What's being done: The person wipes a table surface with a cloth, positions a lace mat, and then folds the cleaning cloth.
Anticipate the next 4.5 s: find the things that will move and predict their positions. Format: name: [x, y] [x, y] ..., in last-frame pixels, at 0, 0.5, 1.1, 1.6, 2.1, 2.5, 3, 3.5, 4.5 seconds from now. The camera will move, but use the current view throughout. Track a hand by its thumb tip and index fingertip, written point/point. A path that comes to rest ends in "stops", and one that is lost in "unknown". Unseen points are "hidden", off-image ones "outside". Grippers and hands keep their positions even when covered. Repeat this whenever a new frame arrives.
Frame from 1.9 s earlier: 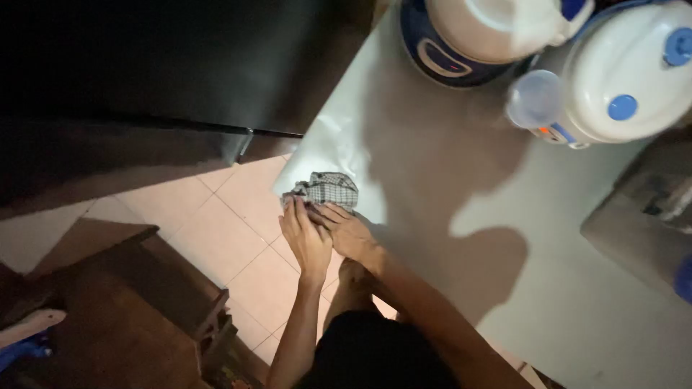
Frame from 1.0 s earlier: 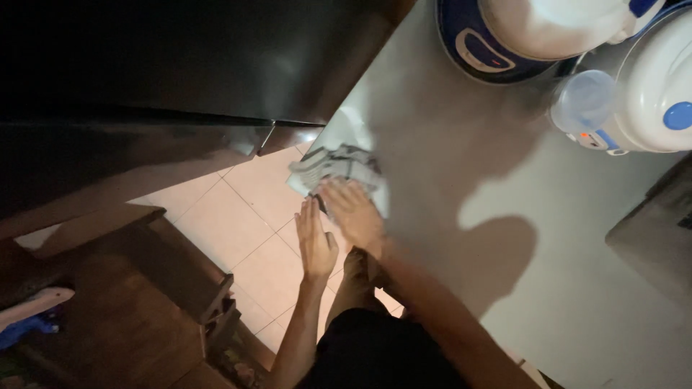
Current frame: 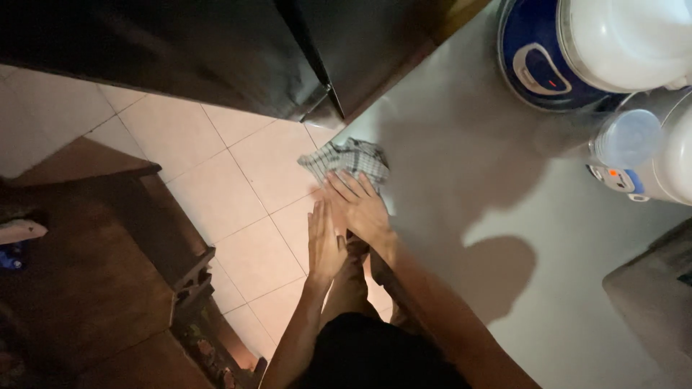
checkered cleaning cloth: [348, 164] [354, 168] [363, 132] [377, 174] [415, 110] [394, 180] [383, 134] [406, 137] [397, 154]
left hand: [339, 234]/[326, 199] [338, 232]/[329, 200] [346, 228]/[343, 192] [337, 229]/[344, 194] [346, 226]/[341, 188] [344, 228]/[343, 191] [358, 219]/[338, 185] [369, 210]/[339, 180] [376, 185]/[366, 145]
right hand: [346, 204]/[328, 179] [354, 207]/[338, 186] [359, 169]/[341, 146] [373, 210]/[359, 183] [385, 140]/[390, 113] [416, 190]/[417, 178] [372, 151]/[380, 118] [393, 152]/[403, 123] [402, 177]/[394, 151]

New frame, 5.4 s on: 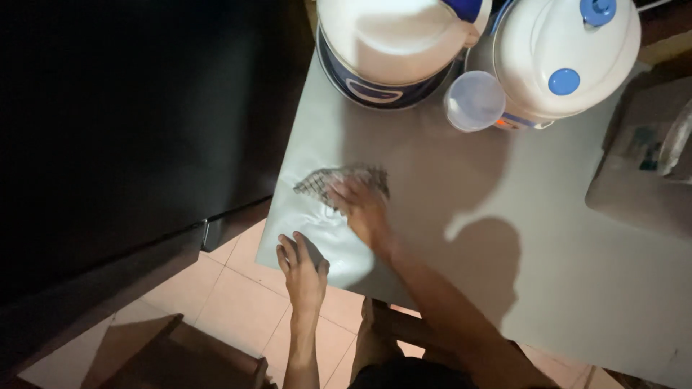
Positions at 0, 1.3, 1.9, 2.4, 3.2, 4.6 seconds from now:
checkered cleaning cloth: [342, 185] [382, 178] [398, 288] [416, 198] [494, 166] [437, 300]
left hand: [326, 264]/[296, 233] [333, 279]/[319, 255] [372, 288]/[361, 254] [409, 303]/[401, 263] [397, 303]/[402, 264] [402, 309]/[407, 275]
right hand: [351, 203]/[331, 188] [390, 182]/[390, 184] [394, 307]/[381, 303] [416, 214]/[412, 200] [498, 182]/[494, 172] [440, 309]/[436, 303]

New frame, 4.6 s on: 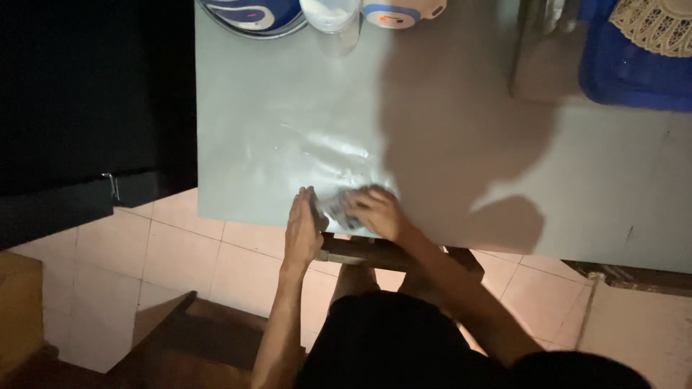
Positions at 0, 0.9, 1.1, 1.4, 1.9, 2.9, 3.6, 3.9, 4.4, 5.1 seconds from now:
checkered cleaning cloth: [346, 206] [377, 221] [370, 210] [360, 144] [390, 39] [394, 232] [410, 230] [414, 205] [422, 73] [423, 120]
left hand: [315, 223]/[309, 188] [340, 231]/[326, 196] [350, 234]/[335, 202] [353, 226]/[339, 196] [364, 212]/[351, 188] [352, 228]/[357, 192] [361, 227]/[353, 190] [387, 221]/[374, 191] [383, 212]/[374, 186] [384, 212]/[373, 187]
right hand: [352, 215]/[344, 209] [386, 237]/[368, 235] [368, 224]/[361, 218] [369, 157]/[353, 148] [402, 55]/[391, 40] [399, 249]/[388, 247] [417, 238]/[408, 237] [418, 215]/[413, 211] [438, 87]/[423, 76] [435, 140]/[426, 125]

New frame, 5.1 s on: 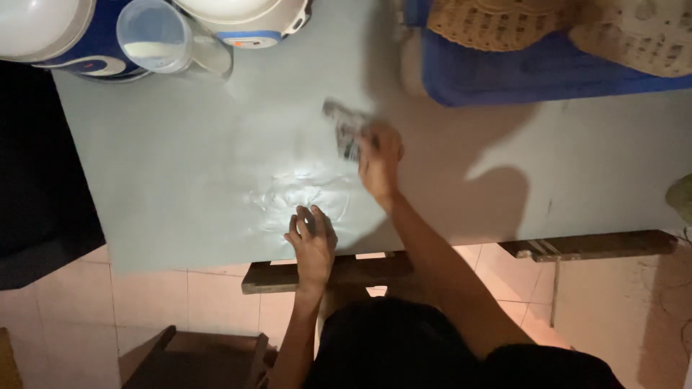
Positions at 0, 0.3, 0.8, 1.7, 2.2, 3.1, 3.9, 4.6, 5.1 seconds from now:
checkered cleaning cloth: [350, 132] [367, 213] [391, 206] [393, 118] [416, 240] [430, 147] [447, 152] [471, 229] [487, 154]
left hand: [329, 230]/[313, 207] [327, 234]/[314, 211] [361, 251]/[352, 219] [380, 250]/[358, 222] [384, 252]/[362, 219] [404, 237]/[406, 210] [451, 252]/[443, 218] [447, 249]/[442, 220] [465, 247]/[464, 216]
right hand: [367, 150]/[354, 137] [380, 228]/[367, 220] [387, 219]/[385, 217] [404, 139]/[389, 126] [421, 250]/[413, 250] [441, 166]/[433, 153] [459, 159]/[452, 157] [472, 245]/[467, 238] [497, 162]/[489, 157]

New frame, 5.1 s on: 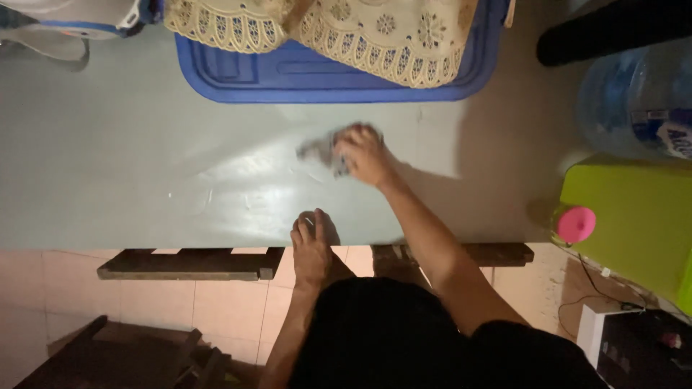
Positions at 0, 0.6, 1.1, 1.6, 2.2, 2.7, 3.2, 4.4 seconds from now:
checkered cleaning cloth: [337, 149] [359, 216] [382, 193] [380, 172] [386, 185] [408, 159] [411, 138] [436, 214]
left hand: [322, 243]/[316, 211] [326, 240]/[324, 214] [357, 248]/[347, 213] [363, 245]/[353, 215] [363, 243]/[357, 217] [366, 244]/[358, 213] [369, 242]/[362, 211] [365, 242]/[364, 213]
right hand: [349, 157]/[338, 152] [368, 224]/[360, 226] [384, 198]/[387, 198] [393, 182]/[384, 179] [396, 190]/[390, 192] [420, 169]/[413, 170] [421, 145]/[417, 147] [448, 222]/[441, 219]

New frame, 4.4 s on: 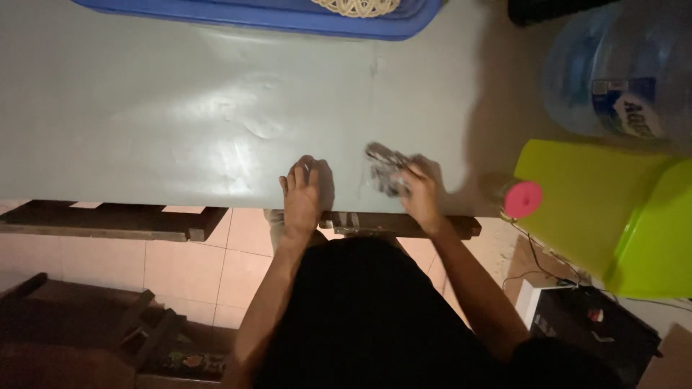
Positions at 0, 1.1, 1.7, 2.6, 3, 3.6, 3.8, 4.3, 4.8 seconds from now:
checkered cleaning cloth: [389, 171] [364, 191] [347, 145] [382, 150] [341, 118] [354, 81] [356, 65] [357, 132] [379, 59]
left hand: [312, 192]/[313, 160] [306, 186]/[312, 155] [309, 187]/[316, 156] [312, 191]/[315, 156] [318, 185]/[312, 157] [310, 181]/[313, 145] [310, 186]/[312, 148] [310, 176]/[323, 139] [323, 166]/[331, 133]
right hand: [401, 181]/[393, 175] [375, 197]/[365, 195] [365, 155]/[353, 146] [395, 163]/[388, 157] [355, 131]/[345, 124] [365, 98]/[355, 87] [368, 67]/[358, 55] [368, 148]/[362, 134] [361, 66]/[362, 44]

